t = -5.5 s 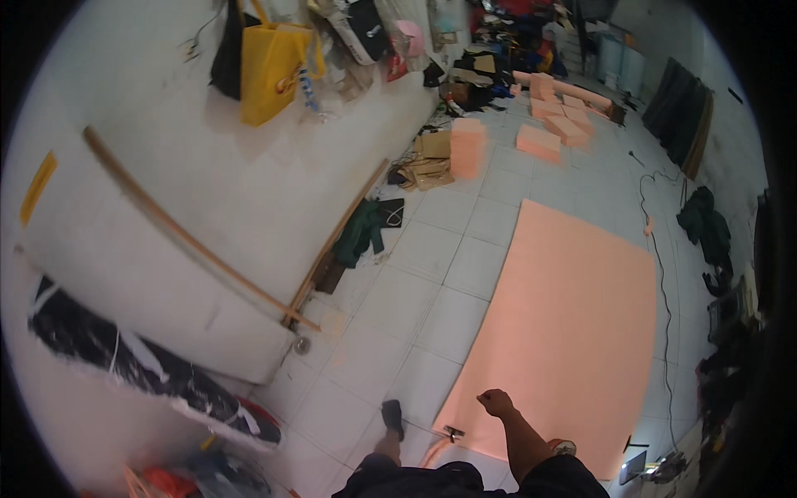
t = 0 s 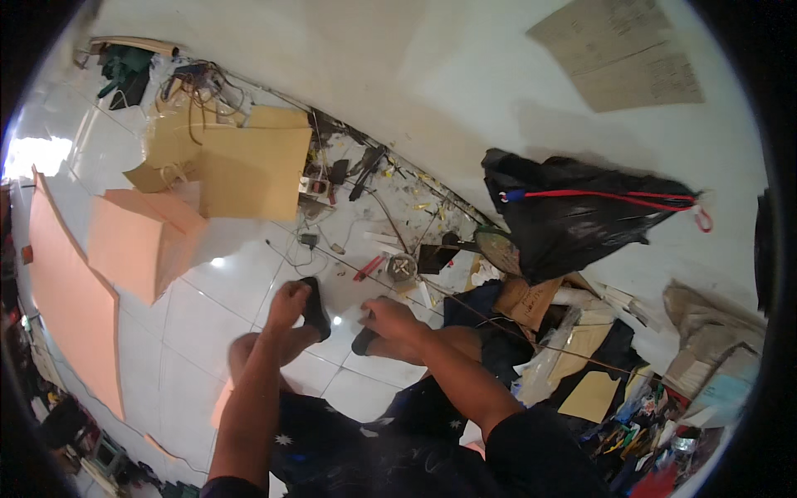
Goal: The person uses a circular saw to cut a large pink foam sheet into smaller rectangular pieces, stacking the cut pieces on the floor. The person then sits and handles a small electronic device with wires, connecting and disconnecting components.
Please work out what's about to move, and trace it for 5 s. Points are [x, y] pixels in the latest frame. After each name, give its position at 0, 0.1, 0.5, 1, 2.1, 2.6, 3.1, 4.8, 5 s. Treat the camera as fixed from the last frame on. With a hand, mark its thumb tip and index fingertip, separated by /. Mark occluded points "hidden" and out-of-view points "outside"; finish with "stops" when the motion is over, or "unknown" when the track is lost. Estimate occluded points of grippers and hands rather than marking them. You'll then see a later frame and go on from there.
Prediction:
white charging cable: hidden hidden [352, 224] [354, 231] [392, 240] [447, 251] [425, 279] [446, 249] [442, 259]
left hand: [308, 289]/[306, 289] [307, 280]/[304, 280] [316, 250]/[300, 247] [288, 248]/[278, 249] [364, 238]/[360, 233] [425, 209]/[426, 206] [378, 209]/[373, 204] [483, 199]/[481, 189] [487, 193]/[486, 183]
right hand: [363, 324]/[367, 310] [363, 313]/[366, 300] [367, 251]/[371, 240] [378, 254]/[381, 240] [387, 237]/[393, 226] [486, 249]/[472, 245] [510, 289]/[488, 298] [526, 281]/[534, 271] [498, 256]/[507, 248]

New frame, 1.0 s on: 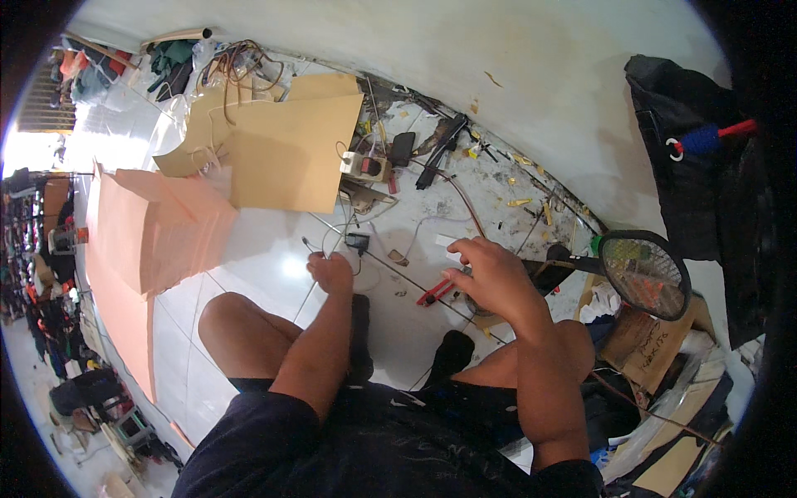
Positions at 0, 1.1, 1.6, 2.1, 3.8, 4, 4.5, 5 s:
white charging cable: [411, 232] [469, 247] [587, 280] [531, 338] [568, 274] [561, 292] [492, 218] [375, 185]
left hand: [335, 255]/[322, 255] [434, 247]/[428, 239] [536, 192]/[537, 188] [458, 205]/[452, 198] [630, 181]/[621, 168] [635, 171]/[627, 158] [460, 88]/[453, 88] [354, 123]/[343, 117]
right hand: [450, 274]/[458, 253] [469, 248]/[480, 230] [639, 278]/[615, 268] [674, 361]/[636, 381] [693, 344]/[701, 322] [656, 291]/[667, 276] [533, 225]/[537, 220] [425, 221]/[433, 215]

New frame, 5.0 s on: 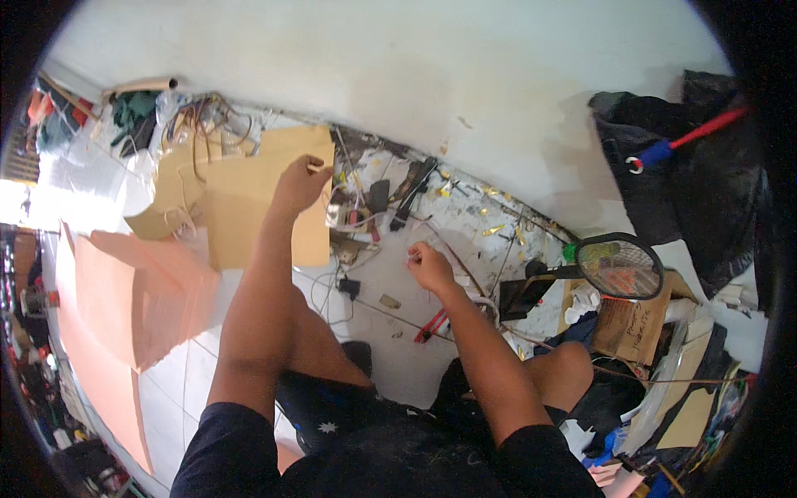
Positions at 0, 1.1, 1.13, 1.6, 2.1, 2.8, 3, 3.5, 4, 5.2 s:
white charging cable: [374, 237] [358, 248] [359, 256] [548, 278] [579, 261] [601, 212] [603, 212] [607, 211] [609, 204] [558, 219]
small black electronic device on red lanyard: [623, 174] [623, 174] [623, 174] [623, 174] [619, 171] [620, 173] [617, 172] [604, 169] [609, 165] [620, 166]
left hand: [333, 176]/[320, 171] [328, 189]/[312, 182] [328, 188]/[312, 181] [410, 161]/[408, 153] [604, 180]/[592, 174] [593, 163]/[591, 174] [594, 168]/[591, 173] [594, 177]/[588, 170] [605, 186]/[595, 163] [521, 240]/[518, 220]
right hand: [408, 262]/[414, 256] [382, 254]/[386, 257] [381, 252]/[382, 255] [617, 251]/[611, 243] [611, 222]/[610, 216] [603, 222]/[602, 211] [606, 221]/[604, 210] [609, 220]/[609, 209] [611, 212]/[610, 205] [619, 228]/[617, 226]

